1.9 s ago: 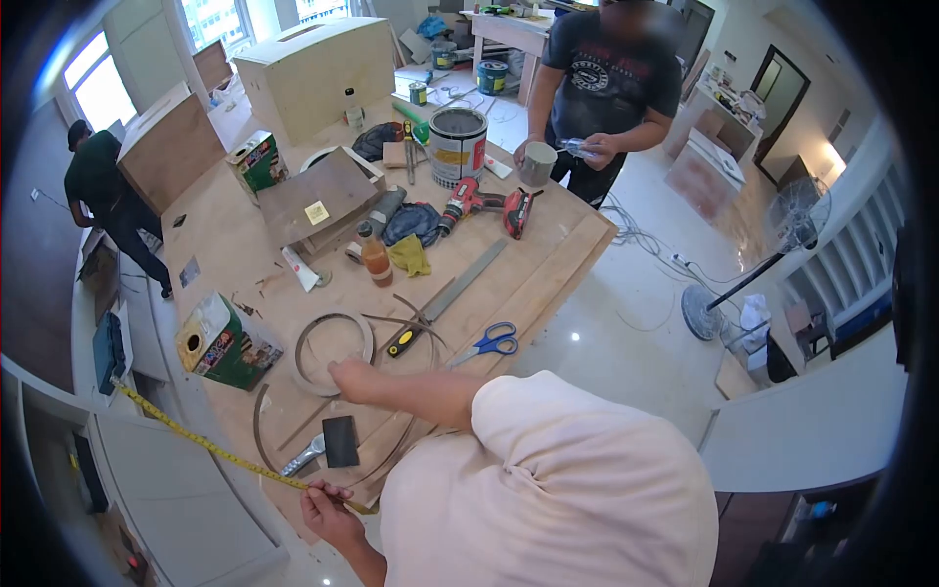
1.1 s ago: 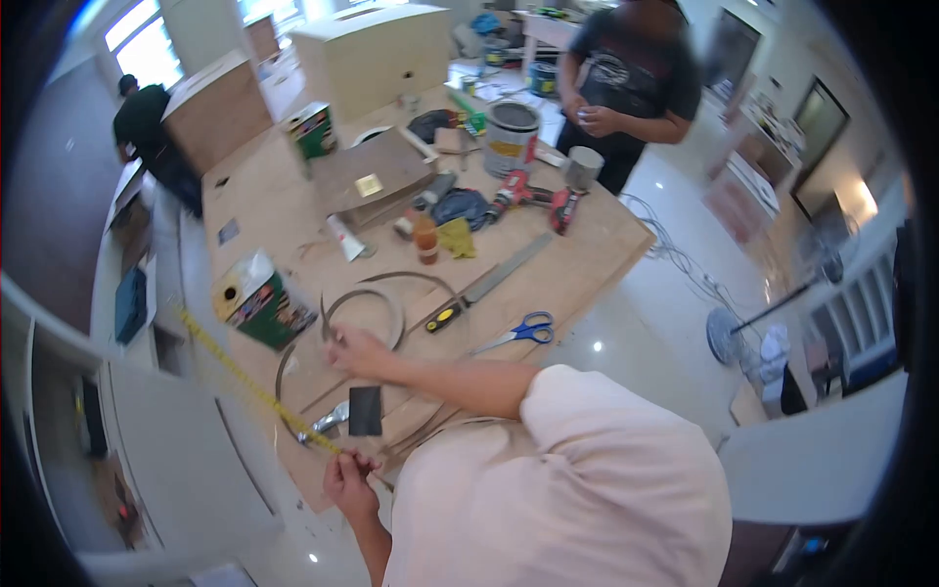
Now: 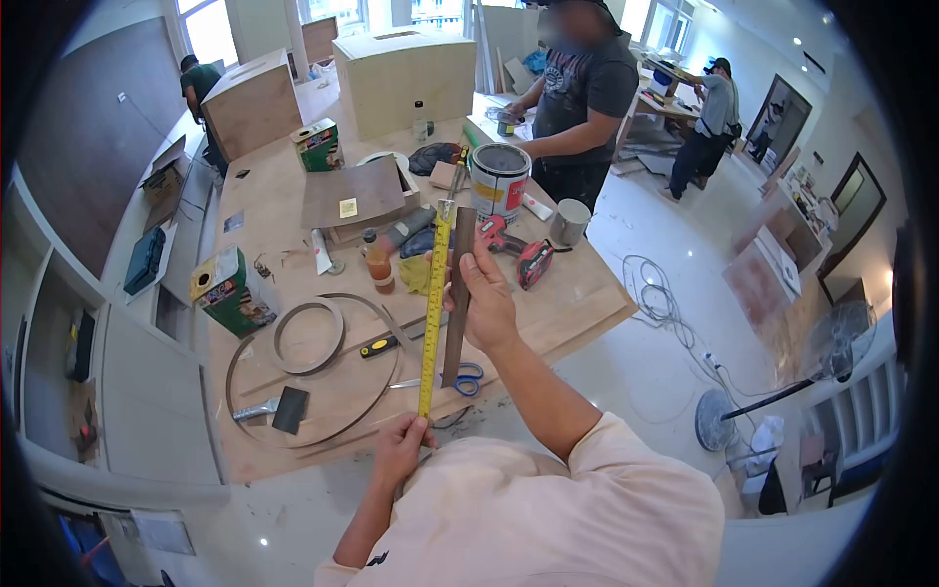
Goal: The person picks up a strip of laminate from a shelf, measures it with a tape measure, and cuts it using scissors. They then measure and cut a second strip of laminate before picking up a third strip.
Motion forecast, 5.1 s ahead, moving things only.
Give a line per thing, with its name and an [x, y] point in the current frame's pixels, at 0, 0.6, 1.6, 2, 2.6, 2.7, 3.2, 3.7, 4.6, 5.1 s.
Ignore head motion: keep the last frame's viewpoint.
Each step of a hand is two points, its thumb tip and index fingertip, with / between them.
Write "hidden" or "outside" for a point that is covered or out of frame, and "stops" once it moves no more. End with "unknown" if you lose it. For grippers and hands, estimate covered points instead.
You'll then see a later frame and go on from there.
yellow tape measure: [434, 316] [476, 324] [438, 298] [475, 308] [470, 278] [468, 388] [441, 333] [387, 325] [399, 273] [529, 295]
brown laminate strip: [458, 301] [481, 323] [453, 297] [479, 311] [475, 334] [474, 337] [453, 314] [398, 303] [459, 224] [541, 282]
left hand: [422, 419]/[431, 426] [456, 427]/[463, 434] [462, 400]/[463, 383] [492, 409]/[492, 406] [455, 419]/[460, 414] [448, 418]/[456, 413] [407, 414]/[413, 412] [380, 411]/[385, 409] [366, 378]/[367, 370] [428, 371]/[428, 361]
right hand: [468, 257]/[463, 225] [502, 265]/[487, 233] [472, 319]/[471, 267] [520, 338]/[512, 290] [492, 306]/[489, 271] [507, 288]/[506, 259] [497, 229]/[481, 218] [414, 183]/[401, 196] outside/[534, 1] [707, 156]/[696, 159]

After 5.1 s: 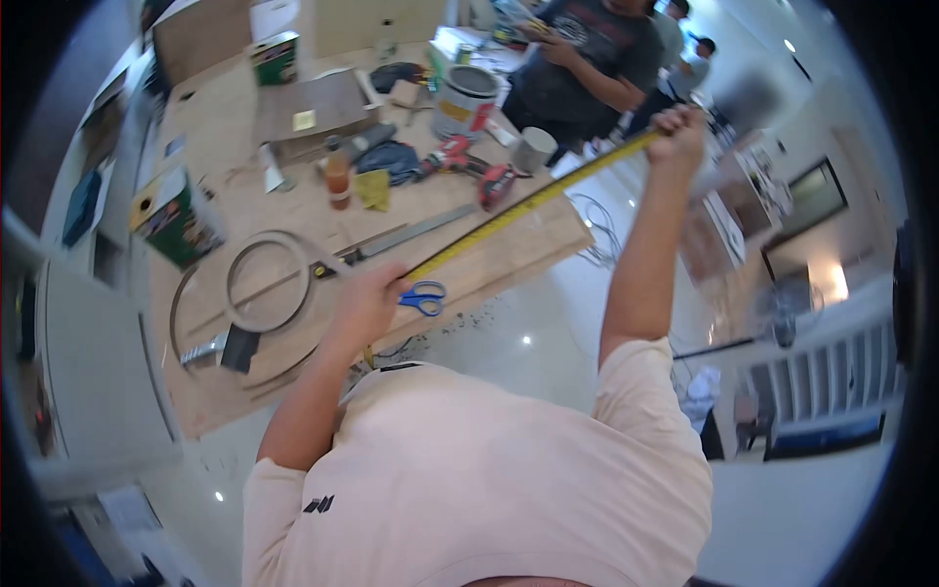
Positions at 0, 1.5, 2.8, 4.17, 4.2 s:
yellow tape measure: [521, 205] [528, 215] [483, 225] [475, 213] [469, 212]
brown laminate strip: [518, 200] [524, 210] [476, 220] [455, 212] [452, 209]
left hand: [405, 284]/[403, 274] [392, 294]/[393, 292] [379, 294]/[383, 296] [379, 293]/[377, 290] [378, 294]/[377, 290]
right hand: [701, 110]/[691, 109] [649, 156]/[642, 151] [608, 153]/[595, 147] [388, 281]/[385, 281] [386, 280]/[385, 281]

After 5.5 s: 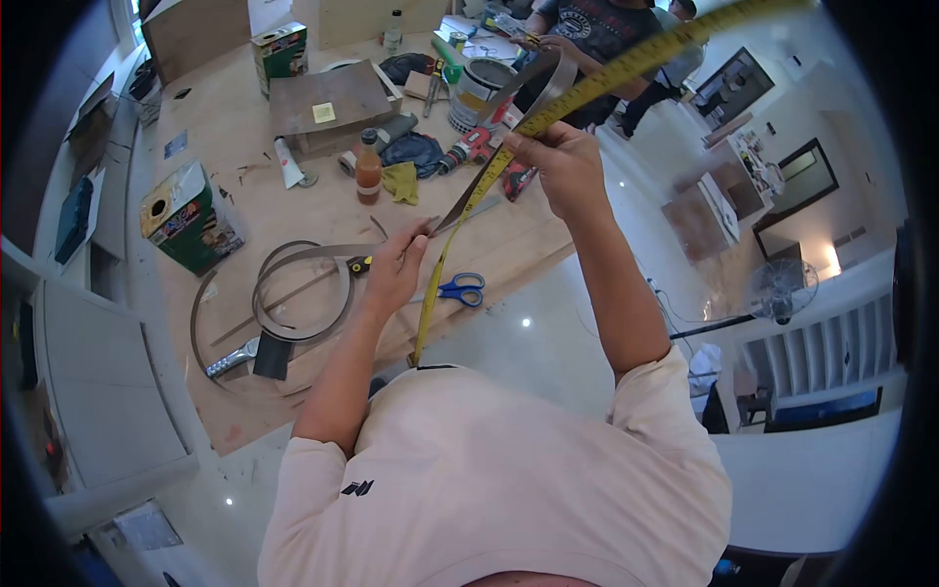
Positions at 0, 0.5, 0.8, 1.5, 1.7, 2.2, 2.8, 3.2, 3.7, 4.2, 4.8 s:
yellow tape measure: [506, 154] [519, 187] [515, 198] [477, 210] [462, 214] [446, 209] [446, 203] stops
brown laminate strip: [506, 110] [523, 156] [508, 193] [491, 192] [466, 207] [448, 200] [447, 192] stops
left hand: [428, 242]/[427, 224] [444, 283]/[436, 263] [445, 298]/[440, 280] [412, 316]/[417, 314] [406, 321]/[410, 319] [398, 320]/[399, 318] [397, 316]/[398, 316] [396, 315]/[398, 316] [397, 316]/[400, 314] [397, 316]/[400, 312] [401, 308]/[406, 308]
right hand: [511, 136]/[511, 133] [526, 165]/[531, 166] [521, 177]/[526, 182] [481, 192]/[487, 197] [466, 191]/[473, 196] [448, 188]/[456, 192] stops

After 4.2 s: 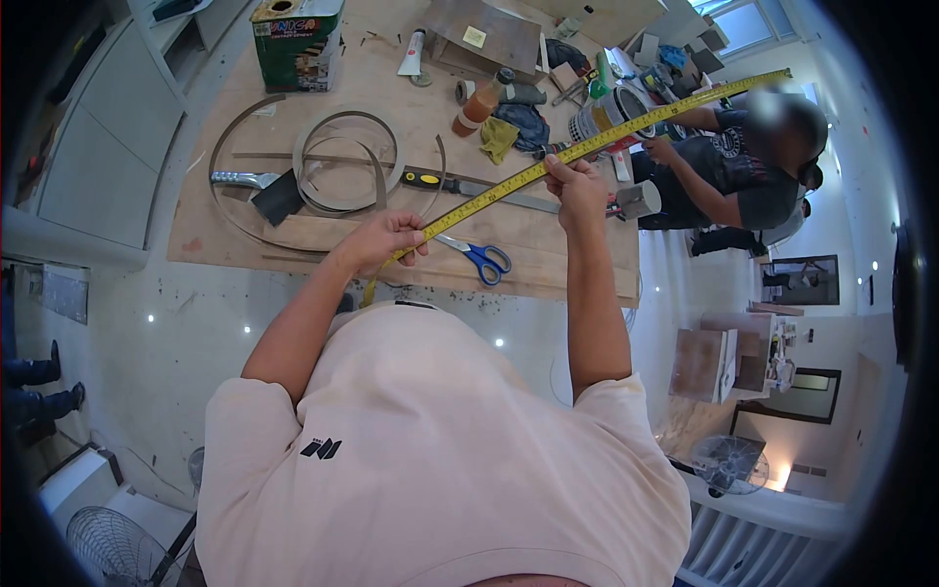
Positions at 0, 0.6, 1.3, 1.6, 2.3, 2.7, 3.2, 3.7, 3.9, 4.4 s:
yellow tape measure: [537, 170] [540, 170] [538, 175] [536, 175] [538, 182] [541, 190] [550, 204] [561, 225] [565, 233] [608, 243]
brown laminate strip: [549, 156] [553, 158] [554, 164] [554, 164] [557, 171] [561, 173] [580, 181] [591, 197] [596, 200] [566, 188]
left hand: [422, 237]/[426, 236] [432, 231]/[435, 236] [441, 228]/[427, 250] [439, 227]/[431, 241] [439, 225]/[433, 235] [442, 226]/[435, 236] [446, 229]/[440, 240] [450, 244]/[445, 252] [450, 245]/[445, 253] [443, 226]/[440, 237]
right hand: [550, 156]/[551, 163] [552, 158]/[554, 167] [550, 164]/[553, 172] [551, 164]/[552, 172] [553, 173]/[554, 179] [557, 179]/[554, 184] [566, 191]/[566, 179] [573, 212]/[575, 192] [574, 217]/[578, 195] [565, 229]/[564, 217]

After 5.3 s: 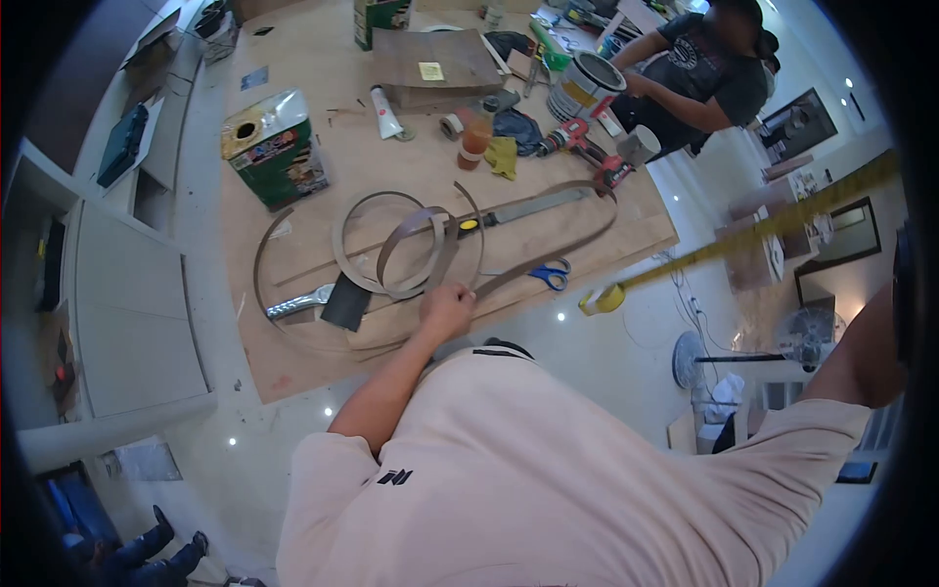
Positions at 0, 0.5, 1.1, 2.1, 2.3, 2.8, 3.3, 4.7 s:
yellow tape measure: [734, 241] [500, 161] [358, 145] stops
brown laminate strip: [587, 238] [564, 244] [533, 254] [570, 209] [573, 194] [544, 188] [553, 196] [605, 184]
coiled roll of laminate edging: [387, 245] [390, 242] [395, 238] [418, 234] [426, 233] [409, 236] [404, 237] [413, 234]
blue-handled scissors: [541, 271] [541, 271] [541, 271] [539, 268] [536, 268] [541, 305] [512, 312] [514, 294]

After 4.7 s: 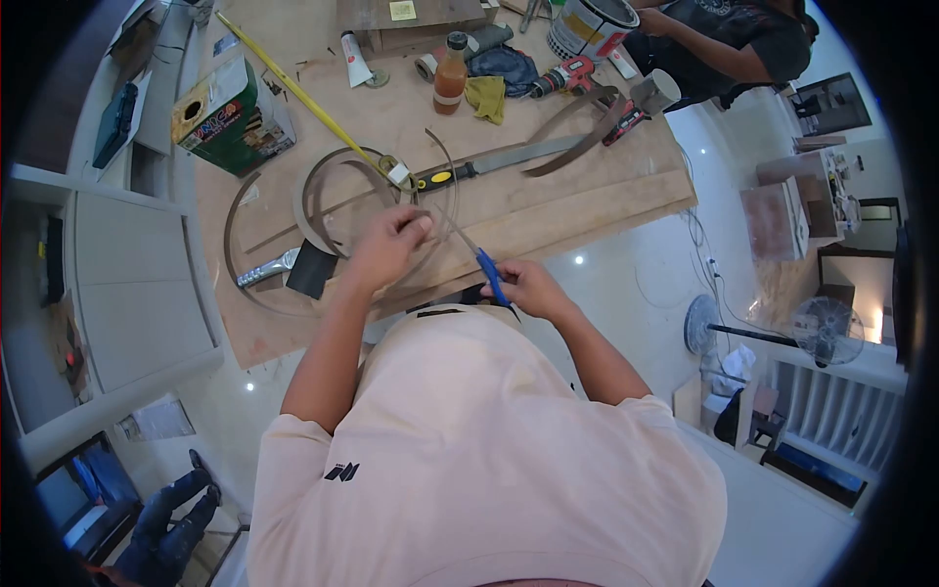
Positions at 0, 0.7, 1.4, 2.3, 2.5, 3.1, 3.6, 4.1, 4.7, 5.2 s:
brown laminate strip: [594, 135] [594, 135] [698, 68] [763, 400] [757, 390] [800, 299] [822, 227] [828, 199] [829, 248] [828, 296]
blue-handled scissors: [483, 261] [512, 219] [513, 221] hidden hidden hidden hidden hidden hidden hidden
left hand: [424, 219]/[424, 225] [341, 222]/[336, 215] [421, 279]/[414, 261] [718, 394]/[729, 381] [718, 361]/[715, 356] [760, 275]/[755, 275] [807, 234]/[804, 235] [798, 178]/[796, 178] [800, 199]/[797, 197] [810, 246]/[809, 244]
right hand: [489, 289]/[493, 282] [543, 223]/[542, 208] [759, 145]/[745, 129] [720, 411]/[717, 407] [733, 404]/[729, 407] [794, 321]/[793, 322] [812, 243]/[809, 241] [833, 227]/[831, 226] [834, 292]/[833, 291] [828, 328]/[828, 331]

